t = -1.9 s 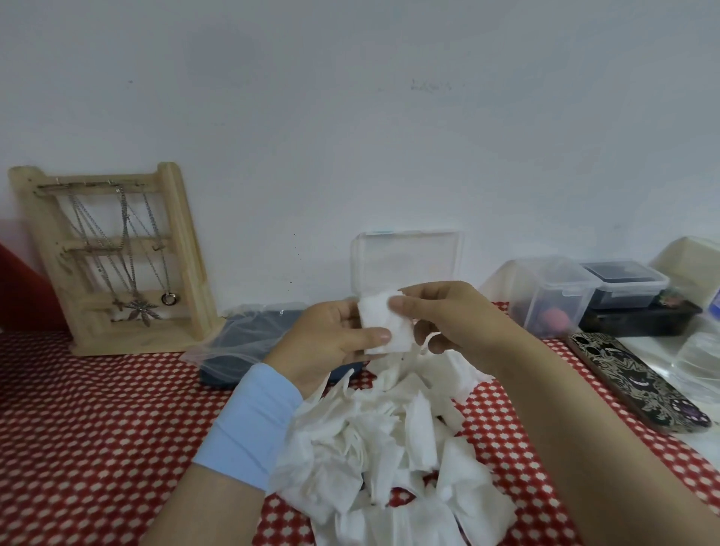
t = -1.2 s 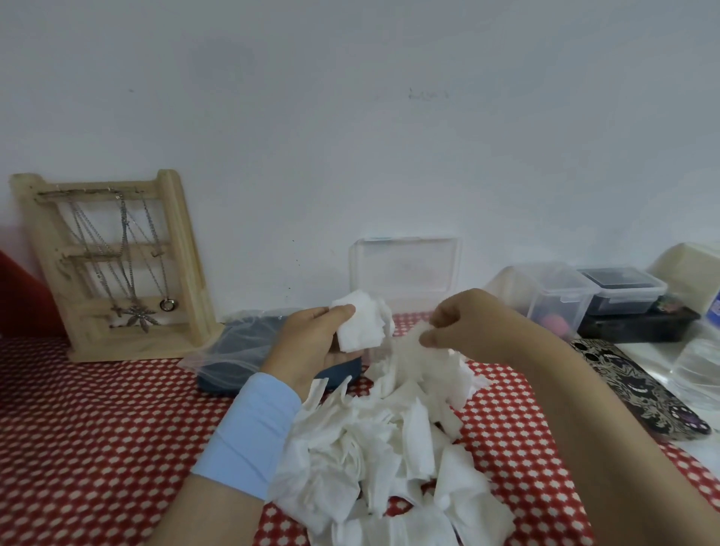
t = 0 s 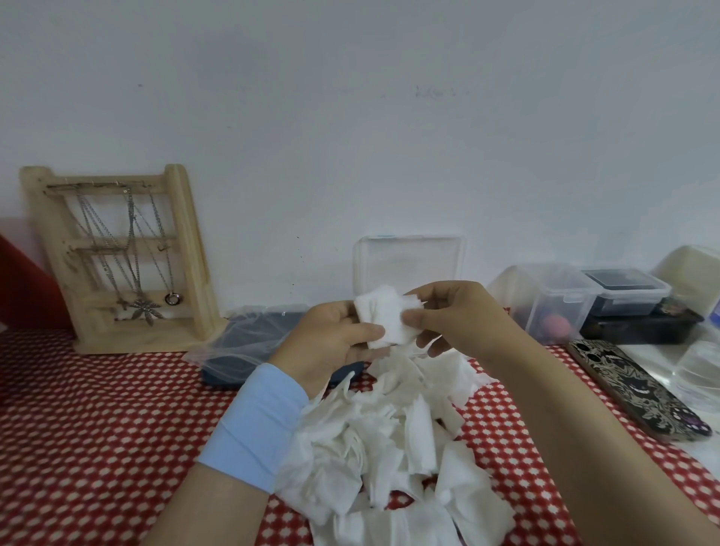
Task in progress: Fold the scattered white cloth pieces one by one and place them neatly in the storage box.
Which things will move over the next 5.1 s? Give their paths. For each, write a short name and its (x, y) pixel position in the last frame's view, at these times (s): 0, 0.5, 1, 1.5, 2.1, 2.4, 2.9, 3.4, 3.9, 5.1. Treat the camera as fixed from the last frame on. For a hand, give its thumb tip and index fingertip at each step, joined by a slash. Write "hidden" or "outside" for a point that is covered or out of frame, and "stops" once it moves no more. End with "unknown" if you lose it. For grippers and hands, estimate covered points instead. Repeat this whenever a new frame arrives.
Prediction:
stack of folded white cloth pieces: (380, 315) (374, 316) (384, 309) (386, 312) (398, 273) (420, 295) (401, 305) (388, 309) (383, 306) hidden
white cloth piece: (398, 317) (413, 330) (391, 308) hidden hidden hidden hidden hidden hidden hidden
left hand: (380, 333)/(384, 318) (367, 311)/(374, 314) (375, 302)/(389, 304) (380, 290)/(393, 307) (384, 253)/(392, 266) (388, 289)/(388, 281) (385, 318)/(389, 288) (378, 312)/(382, 285) (379, 310)/(385, 289) (420, 322)/(410, 300)
right hand: (405, 316)/(407, 308) (418, 319)/(414, 307) (390, 308)/(403, 317) (391, 308)/(403, 309) (398, 274)/(394, 280) (430, 297)/(452, 288) (410, 310)/(425, 305) (397, 323)/(407, 319) (400, 326)/(402, 323) (420, 323)/(414, 324)

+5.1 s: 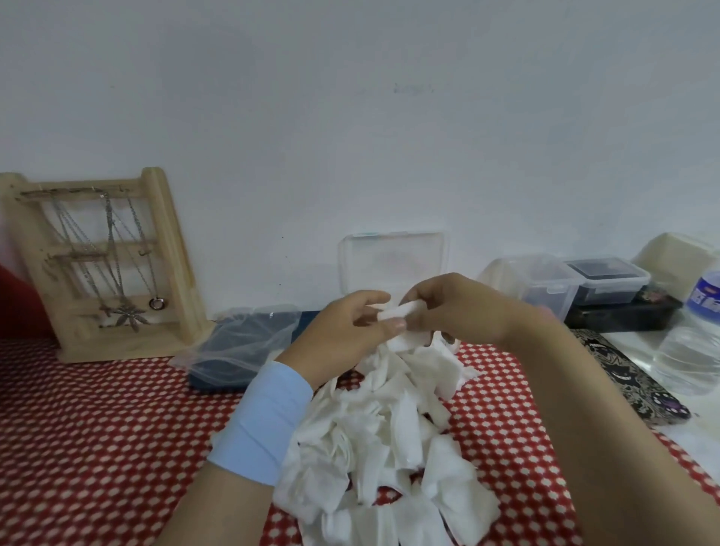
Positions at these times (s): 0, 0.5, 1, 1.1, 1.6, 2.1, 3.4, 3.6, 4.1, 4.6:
stack of folded white cloth pieces: (403, 321) (369, 307) (363, 300) (350, 296) (355, 294) (371, 302) (368, 310) (379, 304) (384, 316) (382, 321)
white cloth piece: hidden hidden (395, 338) (385, 344) (382, 306) (380, 291) (408, 302) (385, 300) hidden hidden
left hand: (404, 319)/(395, 297) (362, 308)/(368, 311) (353, 305)/(360, 299) (343, 305)/(350, 300) (353, 303)/(366, 301) (366, 299)/(378, 302) (361, 303)/(365, 304) (366, 305)/(375, 306) (380, 289)/(385, 310) (382, 321)/(381, 315)
right hand: (405, 319)/(399, 321) (421, 353)/(445, 350) (404, 334)/(409, 341) (397, 340)/(399, 348) (396, 305)/(381, 312) (387, 291)/(389, 300) (412, 306)/(410, 308) (386, 306)/(390, 313) (383, 310)/(395, 311) (439, 363)/(442, 343)

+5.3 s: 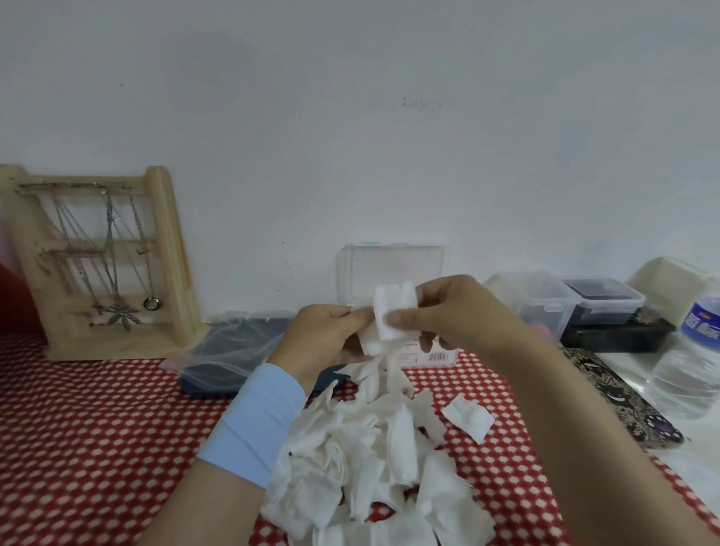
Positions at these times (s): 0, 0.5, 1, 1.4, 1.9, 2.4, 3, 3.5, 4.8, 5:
stack of folded white cloth pieces: (380, 330) (383, 328) (384, 326) (388, 325) (392, 328) (397, 316) (400, 284) (411, 320) hidden hidden
white cloth piece: (396, 308) (387, 324) hidden hidden hidden hidden hidden hidden hidden hidden
white cloth piece: (468, 418) (468, 418) (468, 418) (469, 424) (395, 324) hidden hidden hidden hidden hidden
stack of folded white cloth pieces: hidden hidden hidden hidden hidden hidden hidden hidden (368, 359) (362, 333)
left hand: (375, 312)/(380, 321) (370, 303)/(381, 322) (379, 336)/(382, 324) (383, 337)/(385, 325) (384, 319)/(394, 324) (388, 319)/(394, 311) (393, 282)/(381, 259) (381, 318)/(388, 298) (338, 335)/(359, 333) (345, 336)/(355, 318)
right hand: (388, 317)/(395, 324) (371, 330)/(388, 333) (422, 337)/(432, 344) (450, 415)/(454, 384) (387, 314)/(400, 312) (392, 304)/(401, 297) (398, 286)/(397, 282) (426, 306)/(424, 305) (386, 358)/(350, 355) (368, 334)/(366, 332)

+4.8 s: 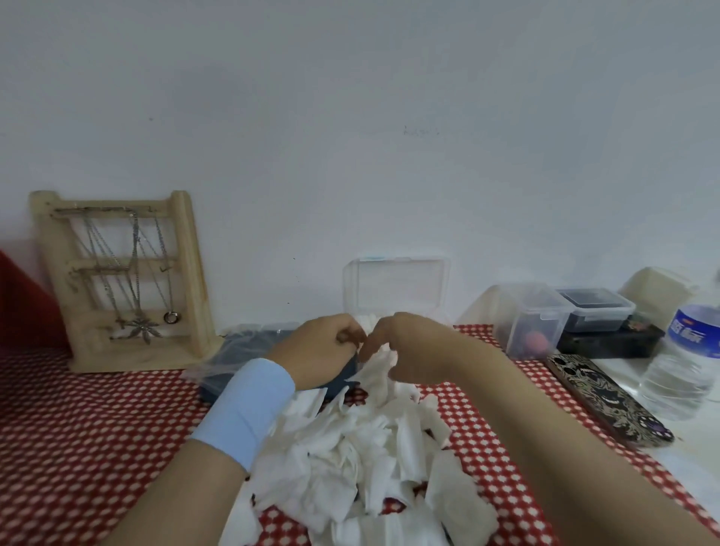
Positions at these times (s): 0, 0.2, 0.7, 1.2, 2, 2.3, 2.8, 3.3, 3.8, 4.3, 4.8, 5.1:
stack of folded white cloth pieces: (377, 366) (371, 342) (358, 331) (351, 328) (372, 335) (375, 341) (377, 338) (352, 333) (332, 324) (367, 341) (372, 342) (374, 340)
white cloth piece: hidden hidden (384, 380) (386, 378) (384, 337) (381, 340) (382, 337) hidden hidden hidden hidden hidden
white cloth piece: hidden hidden hidden hidden hidden hidden hidden (379, 381) (373, 342) (380, 337) stops
left hand: (349, 344)/(368, 342) (356, 345)/(364, 328) (350, 337)/(358, 335) (344, 329)/(349, 323) (367, 324)/(378, 333) (360, 330)/(372, 336) (358, 323)/(372, 333) (351, 343)/(355, 329) (325, 313)/(332, 319) (360, 326)/(371, 334) (358, 323)/(371, 332) (362, 319)/(373, 331)
right hand: (393, 365)/(359, 363) (376, 343)/(374, 341) (394, 338)/(392, 347) (405, 366)/(404, 377) (385, 321)/(404, 339) (378, 325)/(392, 338) (379, 323)/(392, 330) (382, 321)/(378, 315) (384, 343)/(376, 340) (386, 333)/(373, 321) (383, 335)/(380, 319) (379, 333)/(387, 326)

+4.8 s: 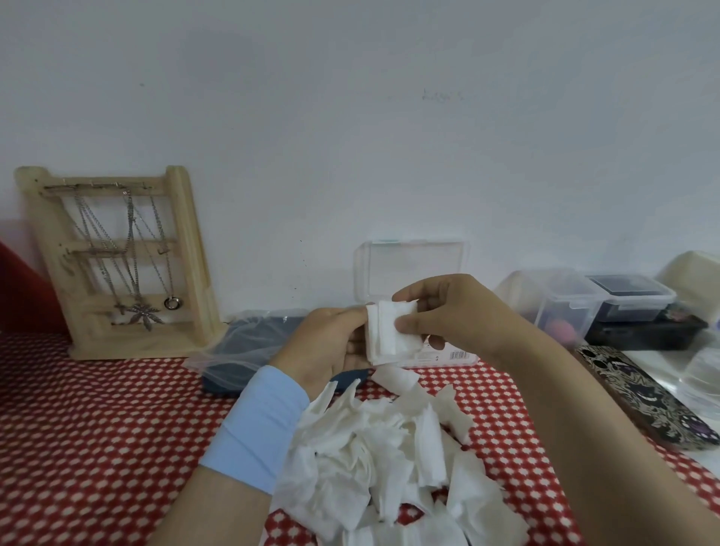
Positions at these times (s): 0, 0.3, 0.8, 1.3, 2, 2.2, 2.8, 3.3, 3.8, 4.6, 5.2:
stack of folded white cloth pieces: (386, 332) (389, 330) (389, 327) (381, 322) (369, 325) (376, 323) (329, 319) (279, 310) (353, 331) (393, 313) (447, 304)
white cloth piece: (398, 328) (400, 326) (397, 323) (390, 317) (397, 298) (380, 320) hidden hidden hidden hidden hidden
white cloth piece: hidden hidden hidden hidden hidden hidden hidden (328, 374) (369, 319) hidden hidden
left hand: (371, 311)/(385, 321) (376, 307)/(387, 320) (370, 307)/(383, 317) (362, 305)/(374, 316) (355, 305)/(365, 316) (363, 310)/(378, 314) (335, 321)/(335, 308) (289, 293)/(290, 296) (353, 304)/(362, 317) (380, 328)/(376, 288) (425, 316)/(425, 300)
right hand: (399, 324)/(395, 307) (395, 322)/(402, 314) (392, 316)/(399, 309) (400, 292)/(407, 290) (403, 282)/(402, 293) (376, 312)/(385, 316) (349, 305)/(364, 304) (325, 367)/(333, 367) (372, 318)/(370, 309) (397, 319)/(385, 308) (441, 308)/(452, 302)

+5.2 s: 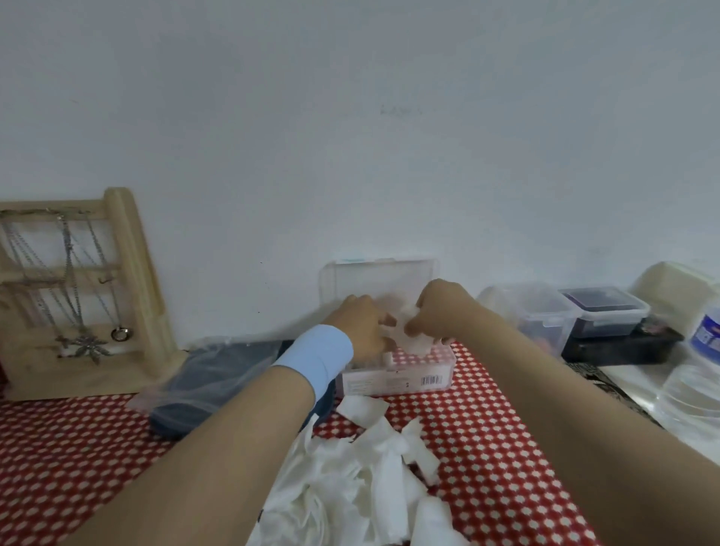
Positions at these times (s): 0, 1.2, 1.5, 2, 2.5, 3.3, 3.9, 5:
stack of folded white cloth pieces: (413, 330) (377, 352) stops
white cloth piece: (250, 406) (250, 406) (250, 406) (236, 393) (303, 349) (299, 359) (309, 357) (304, 352)
white cloth piece: (362, 410) (362, 410) (362, 410) (362, 410) (362, 410) (355, 374) (349, 342) (311, 347)
left hand: (395, 339)/(396, 321) (314, 338)/(319, 326) (251, 410)/(246, 368) (211, 379)/(226, 373) (305, 353)/(306, 337) (299, 356)/(306, 357) (314, 349)/(322, 349) (302, 343)/(307, 341)
right hand: (411, 330)/(422, 323) (376, 304)/(368, 297) (284, 389)/(288, 389) (255, 398)/(277, 392) (321, 364)/(318, 360) (368, 409)/(375, 408) (351, 337)/(336, 334) (367, 436)/(389, 414)

